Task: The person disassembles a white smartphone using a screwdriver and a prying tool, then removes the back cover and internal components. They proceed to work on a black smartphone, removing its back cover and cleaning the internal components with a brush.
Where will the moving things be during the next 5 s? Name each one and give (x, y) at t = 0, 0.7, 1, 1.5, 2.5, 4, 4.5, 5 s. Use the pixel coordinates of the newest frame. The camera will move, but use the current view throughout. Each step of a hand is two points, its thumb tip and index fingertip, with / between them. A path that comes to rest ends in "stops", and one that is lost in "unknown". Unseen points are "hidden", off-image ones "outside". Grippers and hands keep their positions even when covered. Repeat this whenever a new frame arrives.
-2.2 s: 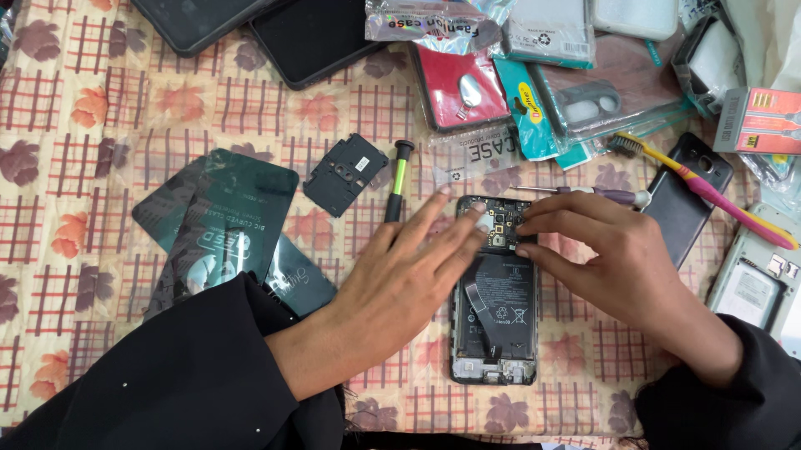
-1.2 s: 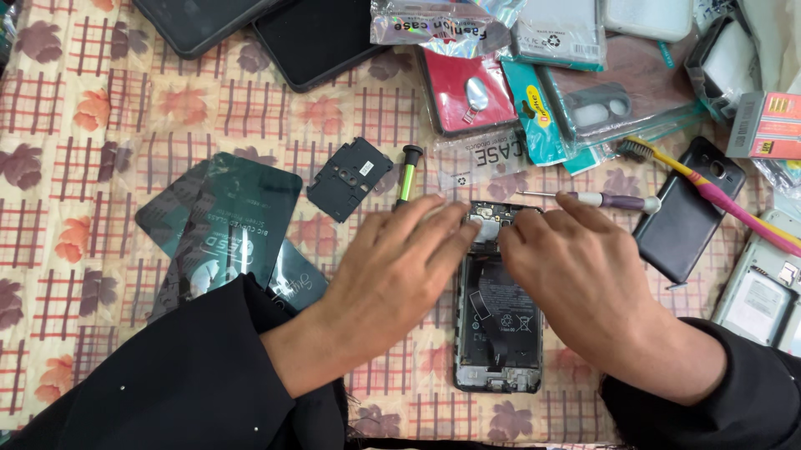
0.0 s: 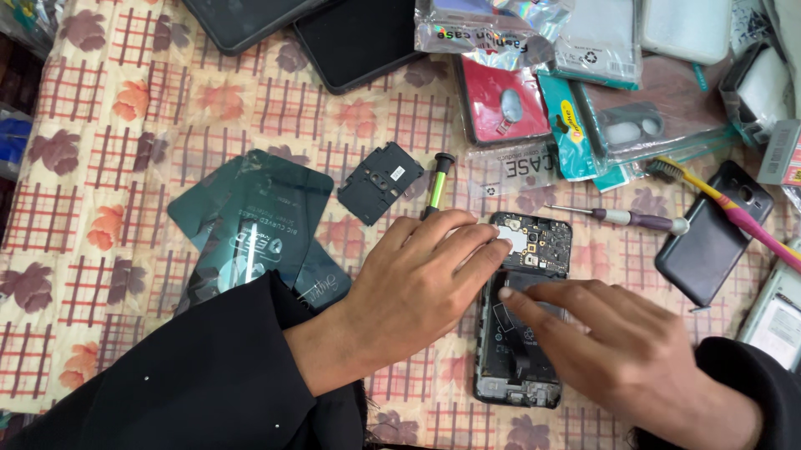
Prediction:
left hand: (477, 278)/(499, 242) (467, 284)/(493, 256) (472, 286)/(489, 253) (469, 296)/(495, 257) (466, 296)/(493, 254) (467, 296)/(485, 256) (465, 295)/(489, 257) (466, 293)/(489, 261)
right hand: (542, 314)/(513, 290) (539, 308)/(517, 267) (542, 308)/(522, 268) (550, 306)/(523, 265) (548, 306)/(524, 262) (539, 299)/(508, 265) (539, 303)/(510, 264) (540, 300)/(520, 267)

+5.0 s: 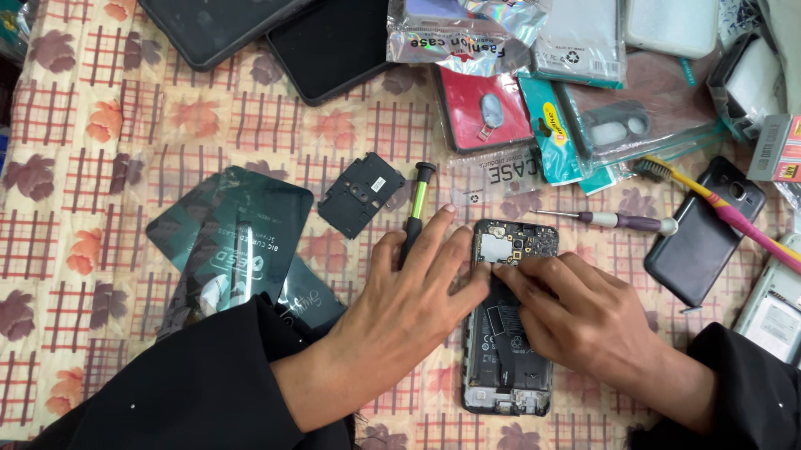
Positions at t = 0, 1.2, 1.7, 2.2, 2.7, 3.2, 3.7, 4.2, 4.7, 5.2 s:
black plastic motherboard cover: (362, 195) (362, 195) (362, 195) (362, 195) (362, 195) (359, 189) (481, 254) (503, 265) (499, 260) (493, 255)
left hand: (452, 296)/(474, 264) (443, 295)/(480, 269) (443, 277)/(490, 265) (446, 293)/(478, 271) (407, 216)/(381, 149) (359, 215)/(329, 129) (459, 277)/(472, 169) (477, 293)/(494, 239) (464, 283)/(473, 258) (450, 284)/(472, 261)
right hand: (527, 300)/(505, 268) (539, 261)/(522, 229) (536, 257)/(526, 215) (532, 258)/(521, 220) (544, 257)/(526, 222) (536, 271)/(512, 236) (547, 277)/(532, 240) (513, 288)/(520, 237) (523, 284)/(509, 253) (540, 294)/(505, 251)

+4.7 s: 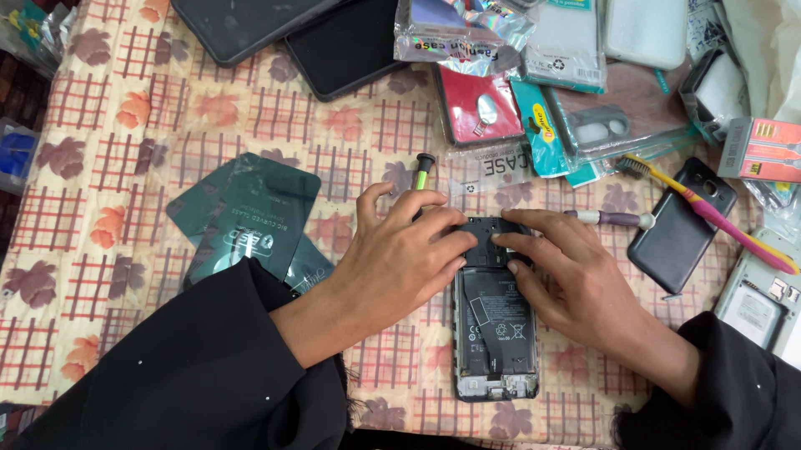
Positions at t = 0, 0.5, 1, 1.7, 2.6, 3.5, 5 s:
left hand: (459, 267)/(467, 243) (446, 268)/(466, 247) (446, 282)/(473, 261) (396, 188)/(379, 182) (465, 219)/(463, 207) (475, 234)/(474, 227) (460, 240)/(474, 233)
right hand: (515, 268)/(501, 238) (531, 279)/(497, 236) (560, 241)/(526, 215) (529, 249)/(518, 222) stops

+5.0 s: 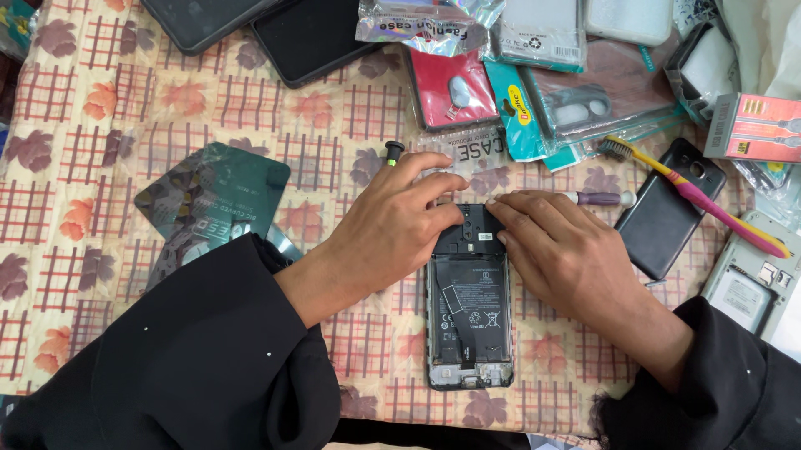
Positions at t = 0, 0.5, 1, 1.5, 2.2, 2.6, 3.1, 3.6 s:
green and black screwdriver: (392, 157) (414, 164) (439, 172) (511, 223) (500, 184) (496, 191) (498, 197) (496, 199)
left hand: (439, 226)/(452, 218) (421, 186)/(411, 150) (443, 187)/(438, 163) (472, 234)/(474, 182) (458, 260)/(459, 218) stops
right hand: (503, 235)/(492, 203) (504, 237)/(493, 205) (503, 240)/(500, 200) (510, 241)/(549, 150) (496, 195)/(524, 129) (493, 202)/(519, 135) (506, 207)/(511, 159) (503, 208)/(505, 168)

